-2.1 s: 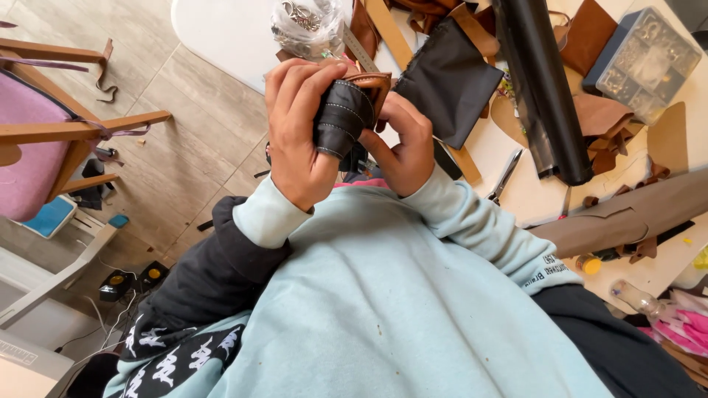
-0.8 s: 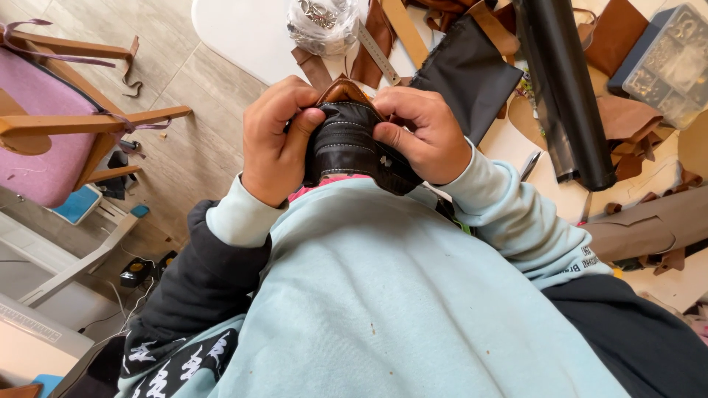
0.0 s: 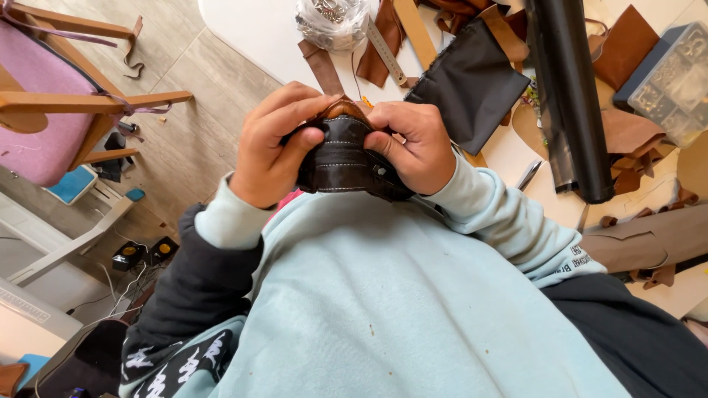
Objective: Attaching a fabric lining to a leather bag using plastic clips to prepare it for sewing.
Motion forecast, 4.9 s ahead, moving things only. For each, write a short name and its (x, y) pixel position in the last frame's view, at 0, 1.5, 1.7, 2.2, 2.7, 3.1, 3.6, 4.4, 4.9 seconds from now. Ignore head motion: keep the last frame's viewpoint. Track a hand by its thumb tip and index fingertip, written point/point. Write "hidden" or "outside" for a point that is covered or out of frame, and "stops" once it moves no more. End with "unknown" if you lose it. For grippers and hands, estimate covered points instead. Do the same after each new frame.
brown leather bag with black fabric lining: (345, 149) (366, 161) (367, 159) (358, 134) (349, 133) (364, 134) (415, 103) (393, 112) (392, 115)
left hand: (323, 126)/(335, 106) (342, 141)/(354, 138) (348, 139)/(357, 129) (302, 134)/(308, 126) (284, 127)/(284, 121) (292, 96)/(288, 103) (365, 42)/(368, 48) (339, 76)/(335, 62) (336, 98)/(342, 88)
right hand: (360, 132)/(363, 138) (376, 135)/(375, 140) (374, 131)/(374, 138) (436, 124)/(421, 101) (392, 136)/(400, 123) (410, 135)/(421, 128) (461, 84)/(460, 81) (474, 100)/(473, 95) (436, 135)/(448, 147)

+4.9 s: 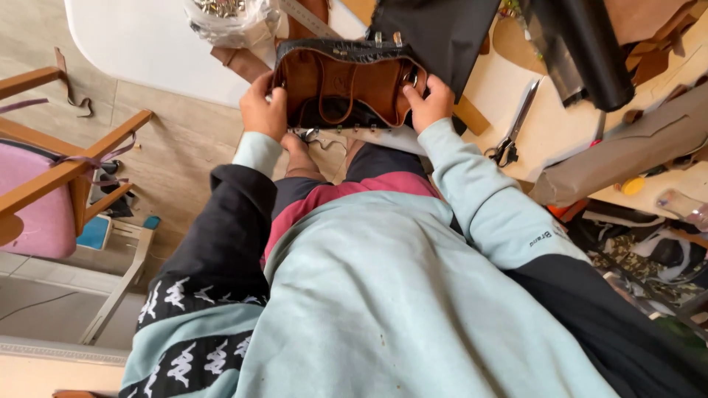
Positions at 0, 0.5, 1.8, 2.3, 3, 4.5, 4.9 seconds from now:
brown leather bag with black fabric lining: (347, 85) (345, 81) (345, 88) (347, 82) (329, 100) outside outside
left hand: (277, 91)/(281, 74) (268, 75)/(264, 65) (294, 136)/(294, 145) (282, 92)/(256, 75) (241, 120)/(239, 110) outside/(15, 375) outside
right hand: (407, 87)/(423, 97) (412, 82)/(419, 82) (379, 136)/(381, 141) (412, 98)/(430, 91) (412, 86)/(409, 72) outside outside

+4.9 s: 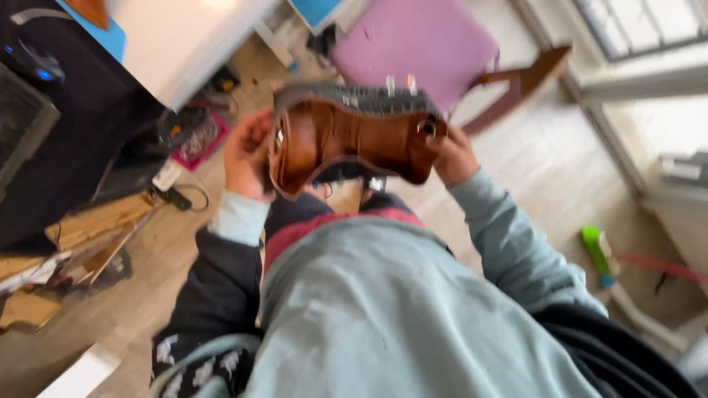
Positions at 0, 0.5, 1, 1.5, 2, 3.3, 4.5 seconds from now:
brown leather bag with black fabric lining: (354, 135) (277, 61) outside outside outside outside outside
left hand: (280, 130)/(272, 106) (225, 41)/(207, 8) outside outside outside outside outside
right hand: (422, 135)/(427, 121) (335, 61)/(338, 54) outside outside outside outside outside

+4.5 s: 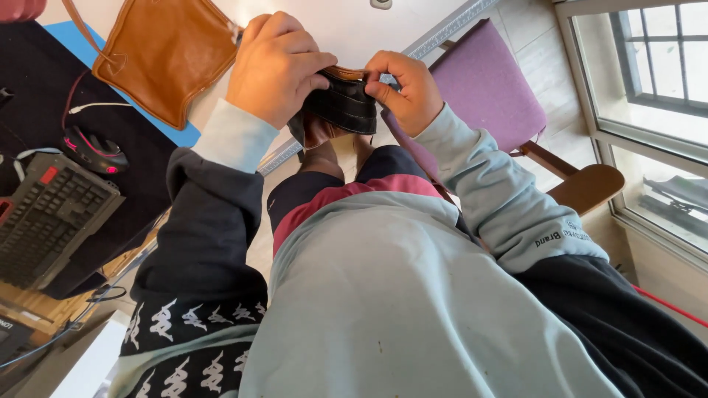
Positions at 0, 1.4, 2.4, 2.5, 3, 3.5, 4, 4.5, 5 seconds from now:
brown leather bag with black fabric lining: (334, 99) (345, 97) (336, 152) (338, 156) (341, 169) (348, 161) (357, 156) stops
pale blue plastic sewing clip: (366, 77) (394, 80) hidden hidden hidden hidden hidden hidden hidden
left hand: (329, 79)/(332, 61) (344, 80)/(344, 82) (284, 128)/(287, 133) (286, 130)/(290, 135) (281, 158)/(281, 162) (280, 133)/(282, 142) (307, 127)/(305, 131) (325, 126)/(322, 130) (346, 124)/(341, 126)
right hand: (364, 81)/(370, 87) (401, 69)/(392, 65) (341, 146)/(332, 123) (341, 150)/(339, 131) (365, 165)/(355, 146) (370, 155)/(378, 144) (381, 146)/(392, 139) (370, 152)/(364, 131) (358, 135)/(363, 137)

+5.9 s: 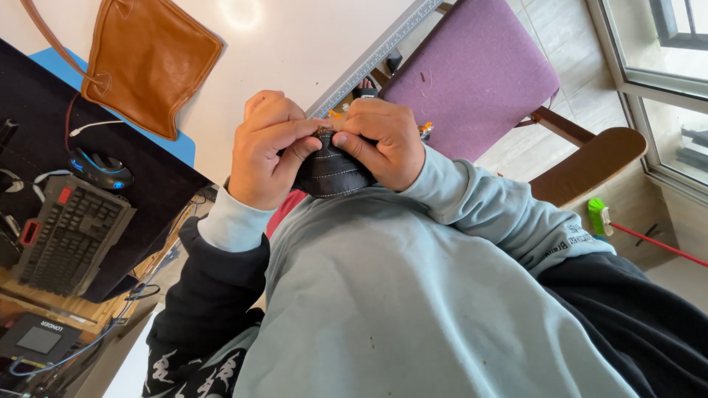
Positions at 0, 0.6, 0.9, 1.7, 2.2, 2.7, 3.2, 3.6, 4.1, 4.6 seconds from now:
brown leather bag with black fabric lining: (332, 160) (332, 143) (333, 141) (326, 119) (380, 184) (414, 319) outside outside outside outside
left hand: (322, 137)/(320, 130) (300, 136)/(308, 134) (280, 110)/(294, 117) (306, 88)/(315, 95) (394, 168)/(397, 151) (437, 318)/(434, 311) outside outside outside outside
right hand: (336, 134)/(344, 146) (354, 132)/(349, 124) (350, 121)/(353, 113) (319, 99)/(321, 99) (400, 171)/(397, 164) (445, 326)/(438, 311) outside outside outside (397, 389)/(396, 391)

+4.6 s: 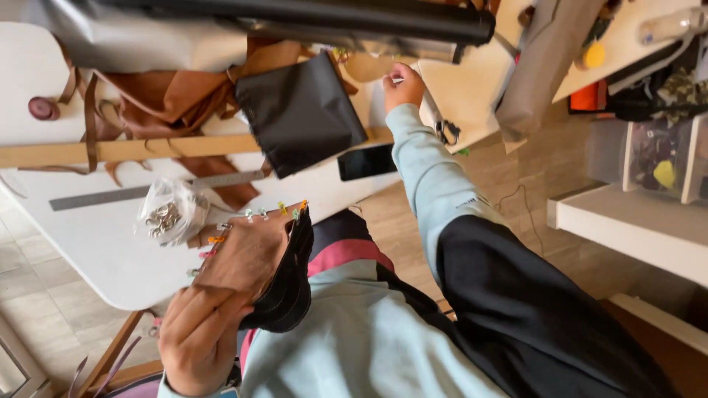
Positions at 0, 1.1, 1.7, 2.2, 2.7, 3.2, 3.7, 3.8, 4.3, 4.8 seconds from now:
brown leather bag with black fabric lining: (263, 265) (207, 269) (168, 329) (194, 297) (244, 217) (248, 212) (284, 201) stops
green plastic sewing clip: hidden (224, 252) (152, 334) hidden hidden hidden hidden hidden hidden hidden
left hand: (243, 301)/(245, 306) (223, 258)/(224, 259) (147, 345)/(154, 335) (165, 314)/(153, 305) (211, 221)/(206, 219) (212, 222)/(207, 219) (237, 212)/(230, 203) (240, 211)/(232, 201) (234, 203)/(235, 199) (241, 203)/(239, 199)
right hand: (386, 78)/(393, 67) (223, 251)/(223, 240) (181, 302)/(171, 289) (186, 290)/(184, 281) (248, 207)/(237, 192) (265, 198)/(264, 195) (283, 179)/(281, 175) stops

